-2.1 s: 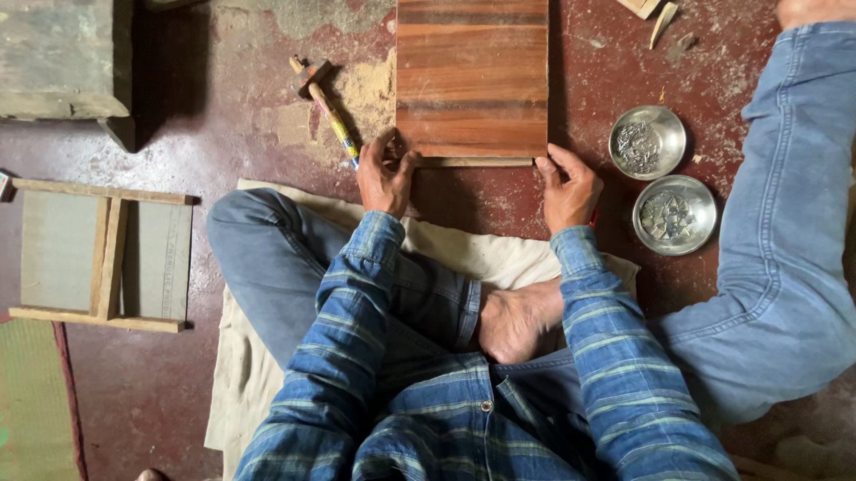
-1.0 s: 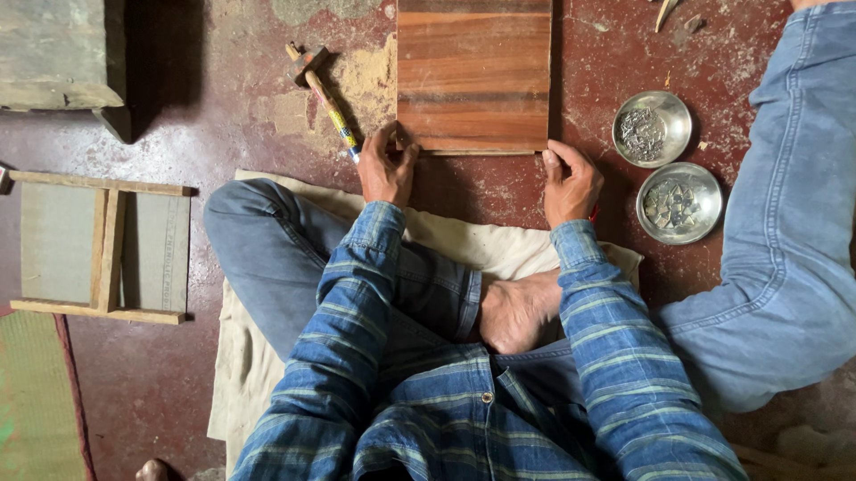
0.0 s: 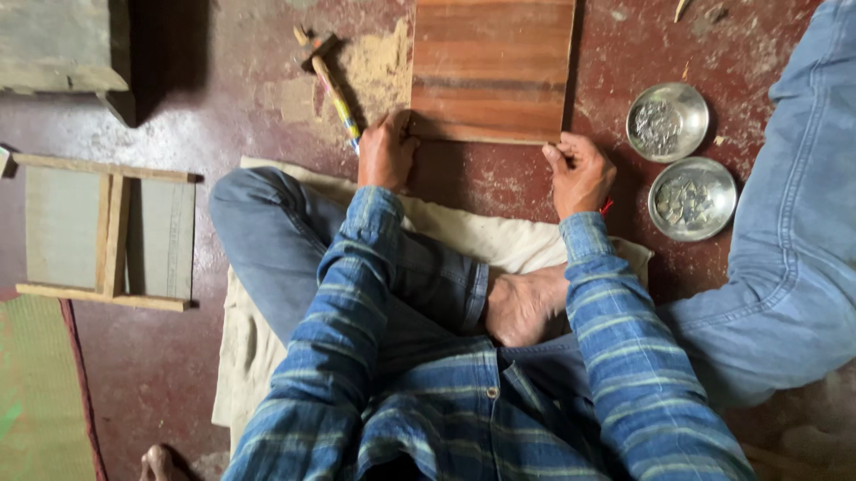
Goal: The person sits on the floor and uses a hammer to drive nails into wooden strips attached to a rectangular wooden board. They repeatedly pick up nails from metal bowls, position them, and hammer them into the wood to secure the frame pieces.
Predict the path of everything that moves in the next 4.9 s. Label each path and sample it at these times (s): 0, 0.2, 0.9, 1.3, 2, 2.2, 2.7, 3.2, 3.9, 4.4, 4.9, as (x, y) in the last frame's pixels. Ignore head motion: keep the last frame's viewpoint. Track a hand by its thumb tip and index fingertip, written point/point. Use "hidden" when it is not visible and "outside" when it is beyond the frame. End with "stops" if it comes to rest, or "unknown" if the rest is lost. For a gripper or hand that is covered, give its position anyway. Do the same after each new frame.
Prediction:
reddish-brown wooden board: (491, 63) (491, 63) (491, 66) (492, 66) (493, 67) (493, 66) (495, 63) (495, 61) (502, 32) stops
left hand: (414, 140)/(410, 111) (415, 139)/(409, 110) (415, 139)/(407, 111) (412, 135)/(407, 107) (415, 136)/(407, 106) (414, 136)/(408, 108) (415, 132)/(409, 106) (416, 134)/(408, 106) (374, 133)/(338, 103) (379, 136)/(347, 113) (375, 135)/(341, 115)
right hand: (547, 147)/(563, 137) (545, 145)/(562, 136) (547, 145)/(563, 138) (549, 144)/(564, 137) (548, 144)/(563, 136) (548, 144)/(564, 137) (548, 145)/(563, 137) (548, 145)/(562, 137) (660, 126)/(677, 120) (684, 126)/(690, 122) (682, 121)/(687, 120)

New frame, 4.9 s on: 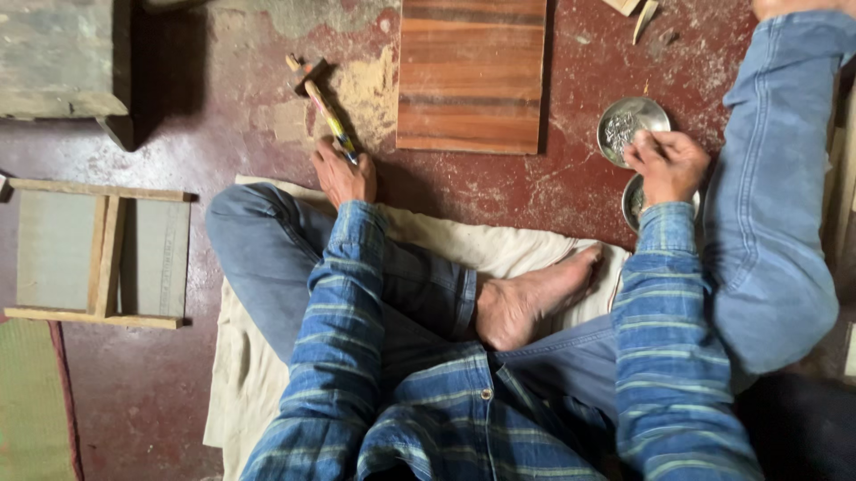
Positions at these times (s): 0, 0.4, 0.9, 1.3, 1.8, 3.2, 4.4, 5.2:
wooden-handled hammer: (325, 110) (324, 108) (325, 110) (324, 105) (330, 103) (414, 156) (412, 155) (407, 141)
left hand: (360, 158)/(328, 139) (361, 152)/(339, 153) (345, 128)/(357, 138) (354, 129)/(362, 139) (360, 135)/(366, 140) (429, 188)/(415, 200) (424, 184)/(410, 200) (420, 181)/(409, 192)
right hand: (637, 138)/(641, 137) (554, 171)/(553, 163) (507, 171)/(508, 157) (464, 144)/(469, 136) (424, 137)/(432, 134) (430, 144)/(433, 136) (449, 142)/(457, 127) (447, 139)/(460, 127)

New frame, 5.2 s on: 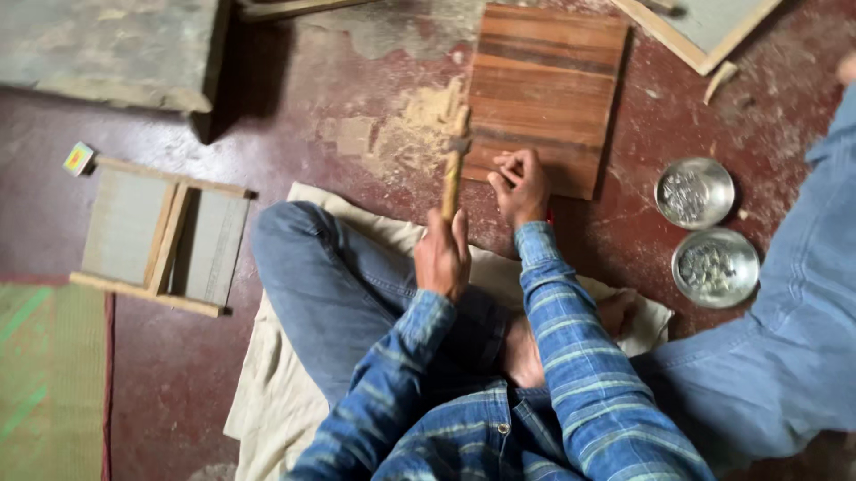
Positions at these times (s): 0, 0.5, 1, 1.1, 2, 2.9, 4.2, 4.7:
wooden-handled hammer: (453, 174) (463, 195) (441, 184) (446, 183) (438, 189) (426, 180) (446, 167) (526, 207)
left hand: (460, 212)/(448, 221) (468, 222)/(458, 224) (457, 209)/(451, 225) (458, 210)/(449, 228) (451, 210)/(449, 229) (442, 203)/(444, 221) (465, 202)/(452, 214) (524, 241)/(502, 246)
right hand: (492, 170)/(507, 160) (503, 176)/(514, 164) (673, 202)/(692, 195) (670, 201)/(684, 196) (691, 203)/(701, 190) (597, 188)/(605, 182) (553, 192)/(563, 191) (553, 194)/(561, 193)

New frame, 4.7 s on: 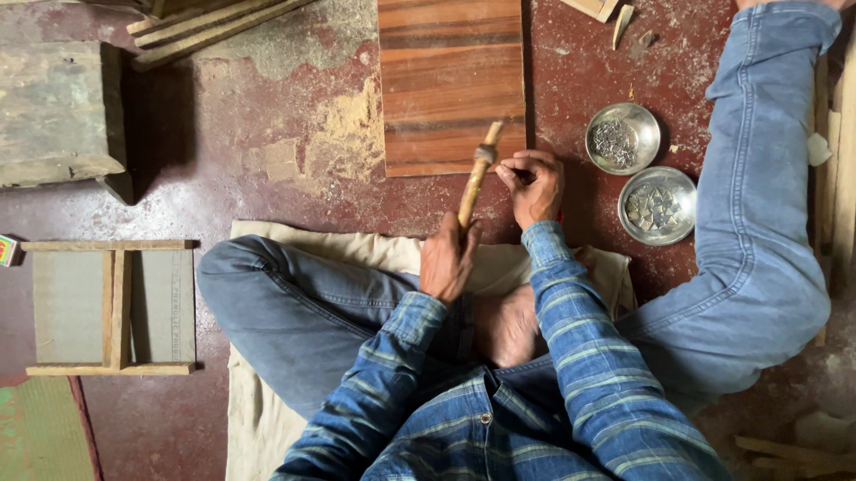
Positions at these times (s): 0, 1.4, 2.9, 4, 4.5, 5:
wooden-handled hammer: (472, 190) (487, 185) (498, 180) (491, 202) (478, 235) (464, 270)
left hand: (478, 225)/(459, 234) (488, 218)/(471, 223) (490, 222)/(472, 230) (486, 216)/(465, 205) outside (472, 309)/(456, 315)
right hand: (499, 170)/(506, 167) (506, 170)/(517, 166) (520, 162)/(525, 153) (522, 174)/(529, 161) (528, 184)/(532, 166) (606, 158)/(622, 147)

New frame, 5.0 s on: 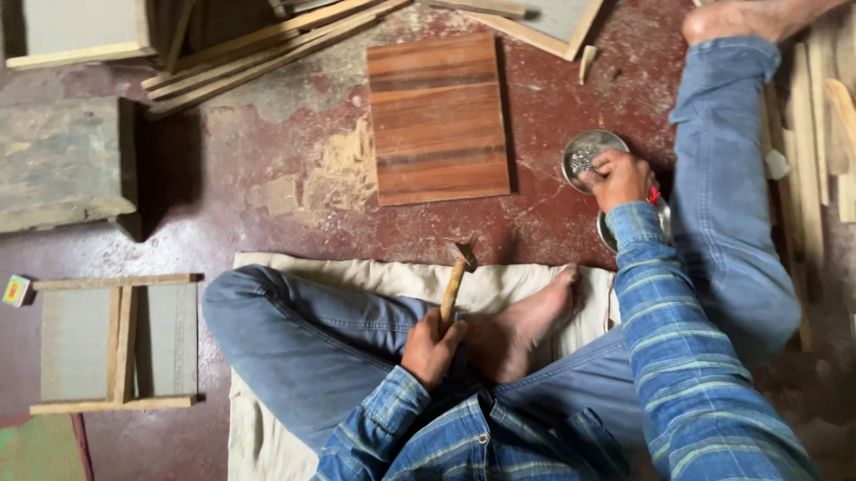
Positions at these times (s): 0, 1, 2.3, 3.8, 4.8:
wooden-handled hammer: (453, 286) (430, 267) (421, 205) (421, 205) (409, 202)
left hand: (462, 323)/(448, 330) (446, 300)/(440, 306) (435, 237)/(422, 247) stops
right hand: (583, 177)/(597, 167) (577, 160)/(577, 155) (443, 199)/(445, 191) (444, 199)/(449, 187) (466, 191)/(475, 183)

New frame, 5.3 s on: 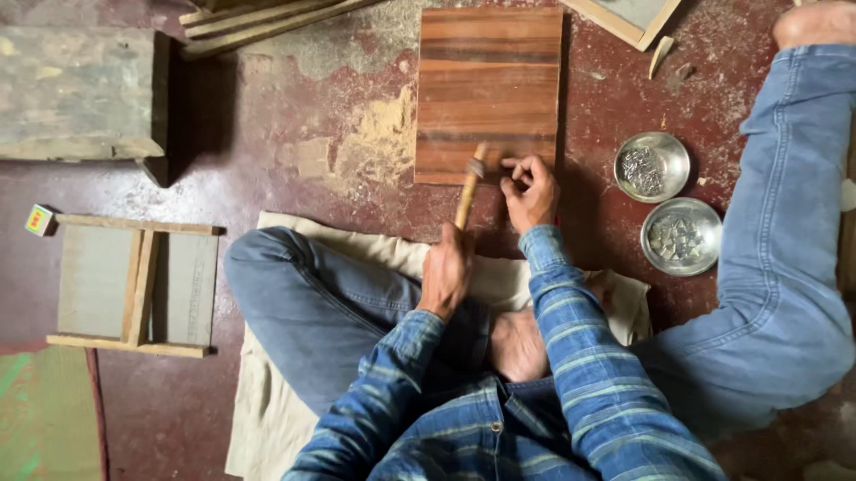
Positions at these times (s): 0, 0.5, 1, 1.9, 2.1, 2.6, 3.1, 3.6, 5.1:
reddish-brown wooden board: (488, 96) (488, 96) (488, 96) (512, 139) (525, 184) (513, 217) (491, 116) (476, 121) (476, 121)
wooden-handled hammer: (468, 196) (467, 191) (362, 172) (357, 179) stops
thin wooden strip: hidden hidden outside outside outside outside outside outside (454, 221)
left hand: (466, 236)/(454, 241) (467, 244)/(455, 247) (383, 200)/(374, 206) (454, 225)/(440, 221) (367, 203)/(363, 208) (422, 224)/(427, 214) (488, 201)/(489, 198) (494, 25)/outside (410, 201)/(399, 200)
right hand: (501, 175)/(514, 171) (505, 186)/(514, 177) (527, 190)/(534, 177) (597, 180)/(607, 162) (656, 203)/(659, 172) (652, 166)/(648, 149) (541, 207)/(553, 188) (531, 221)/(549, 195) (509, 222)/(511, 208)

